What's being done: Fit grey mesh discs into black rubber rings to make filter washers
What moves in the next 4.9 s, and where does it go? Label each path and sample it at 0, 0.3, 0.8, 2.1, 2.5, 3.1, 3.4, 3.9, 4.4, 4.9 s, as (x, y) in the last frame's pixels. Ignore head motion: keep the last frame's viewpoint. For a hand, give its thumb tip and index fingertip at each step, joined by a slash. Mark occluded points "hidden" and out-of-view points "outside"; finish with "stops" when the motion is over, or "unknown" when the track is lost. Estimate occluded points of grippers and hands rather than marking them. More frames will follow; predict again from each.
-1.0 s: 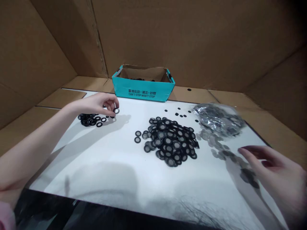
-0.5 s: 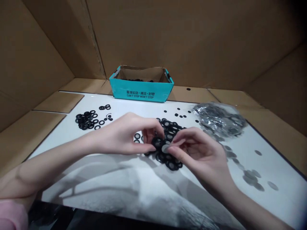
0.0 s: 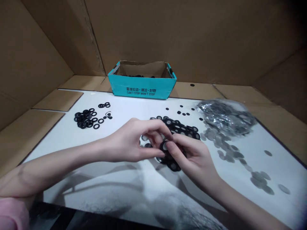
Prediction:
black rubber ring: (165, 146) (164, 148) (167, 147) (164, 153) (170, 143) (170, 146) (167, 148) (171, 144) (166, 145) (172, 142)
grey mesh disc: (166, 146) (164, 147) (167, 146) (164, 153) (170, 143) (170, 146) (167, 148) (171, 144) (166, 145) (173, 142)
left hand: (165, 154)/(167, 142) (168, 154)/(161, 148) (168, 154)/(163, 150) (166, 158)/(154, 157) (174, 151)/(164, 146) (173, 151)/(164, 153) (171, 155)/(161, 154) (176, 151)/(166, 153) (171, 151)/(162, 152) (175, 144)/(166, 149)
right hand: (165, 142)/(167, 153) (166, 146)/(168, 158) (168, 147)/(167, 157) (168, 150)/(167, 161) (173, 145)/(171, 153) (173, 146)/(174, 159) (172, 148)/(173, 162) (173, 145)/(175, 158) (171, 145)/(172, 156) (175, 143)/(175, 156)

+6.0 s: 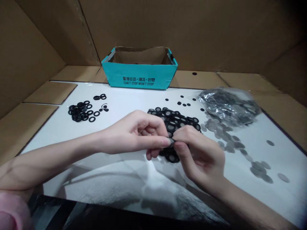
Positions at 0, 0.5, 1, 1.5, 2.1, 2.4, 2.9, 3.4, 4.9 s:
black rubber ring: (170, 142) (168, 143) (169, 142) (169, 143) (167, 135) (166, 136) (167, 138) stops
grey mesh disc: (171, 141) (169, 143) (169, 141) (169, 143) (167, 136) (166, 137) (168, 139) stops
left hand: (179, 145)/(162, 148) (175, 157)/(159, 150) (174, 155)/(160, 149) (172, 157)/(159, 151) (170, 138)/(165, 139) (172, 141)/(165, 143) (172, 151)/(162, 144) (175, 151)/(165, 147) (171, 148)/(164, 146)

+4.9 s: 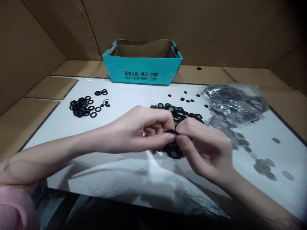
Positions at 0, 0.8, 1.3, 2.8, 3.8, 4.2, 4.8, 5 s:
left hand: (175, 143)/(168, 141) (177, 136)/(169, 139) (166, 141)/(160, 142) (175, 141)/(172, 132) (176, 137)/(174, 127) (177, 145)/(178, 135) (170, 133)/(166, 137) (169, 134)/(165, 137)
right hand: (175, 136)/(180, 150) (177, 133)/(175, 144) (172, 138)/(172, 147) (176, 130)/(168, 132) (176, 128)/(176, 139) (175, 131)/(167, 140) (174, 132)/(174, 139) (173, 134)/(173, 140)

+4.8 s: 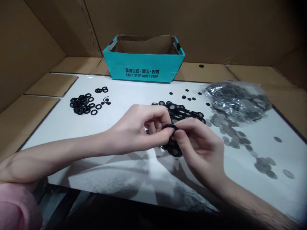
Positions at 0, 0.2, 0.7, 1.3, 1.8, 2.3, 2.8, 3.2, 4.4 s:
black rubber ring: (170, 129) (170, 129) (174, 129) (169, 126) (169, 135) (172, 138) (170, 137) (171, 135) (172, 139)
grey mesh disc: (170, 130) (170, 129) (174, 130) (169, 127) (170, 135) (172, 138) (170, 137) (171, 135) (172, 139)
left hand: (172, 131)/(167, 135) (171, 132)/(167, 135) (176, 131)/(170, 135) (173, 141)/(173, 126) (176, 156)/(168, 135) (181, 154)/(174, 139) (167, 138)/(166, 141) (174, 145)/(179, 133) (173, 146)/(176, 133)
right hand: (176, 130)/(176, 137) (175, 132)/(175, 138) (179, 130)/(177, 140) (188, 135)/(170, 140) (177, 132)/(175, 128) (171, 137)/(164, 147) (160, 143)/(163, 136) (169, 145)/(168, 129) (172, 137)/(170, 134)

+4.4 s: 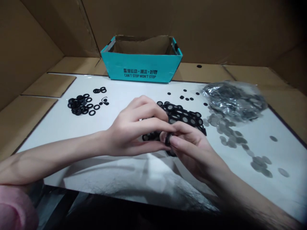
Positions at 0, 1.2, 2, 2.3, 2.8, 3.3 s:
black rubber ring: (168, 139) (167, 133) hidden hidden hidden hidden
grey mesh disc: (168, 139) (167, 133) hidden hidden hidden hidden
left hand: (170, 146)/(173, 133) (169, 141)/(168, 129) (96, 96)/(93, 95) (90, 104)/(90, 100) (94, 98)/(92, 97) (98, 94)/(96, 95)
right hand: (169, 137)/(167, 135) (166, 129)/(162, 134) (212, 103)/(210, 112) (235, 128)/(234, 121) (239, 140)/(242, 142) (227, 123)/(223, 120)

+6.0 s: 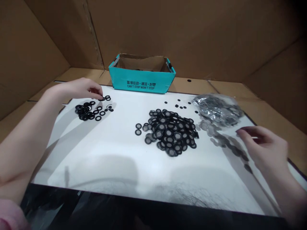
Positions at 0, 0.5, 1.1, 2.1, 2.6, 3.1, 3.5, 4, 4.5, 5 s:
black rubber ring: (103, 98) (109, 98) (152, 127) (161, 132) (161, 135) (161, 132) (161, 135) (158, 133) (157, 136) (159, 130)
grey mesh disc: hidden (228, 122) (158, 129) (161, 131) (161, 135) (161, 132) (161, 135) (158, 133) (157, 136) (159, 130)
left hand: (102, 99)/(99, 100) (112, 96)/(109, 97) (152, 131)/(149, 129) (162, 132)/(158, 135) (163, 136)/(155, 139) (162, 134)/(157, 135) (163, 141)/(156, 141) (163, 137)/(157, 139) (161, 142)/(155, 143) (163, 135)/(157, 135)
right hand: (236, 131)/(239, 132) (225, 124)/(228, 120) (160, 129)/(163, 132) (161, 131)/(162, 137) (163, 134)/(164, 144) (161, 134)/(162, 143) (163, 133)/(163, 143) (161, 134)/(165, 146) (161, 135)/(164, 146) (163, 132)/(164, 141)

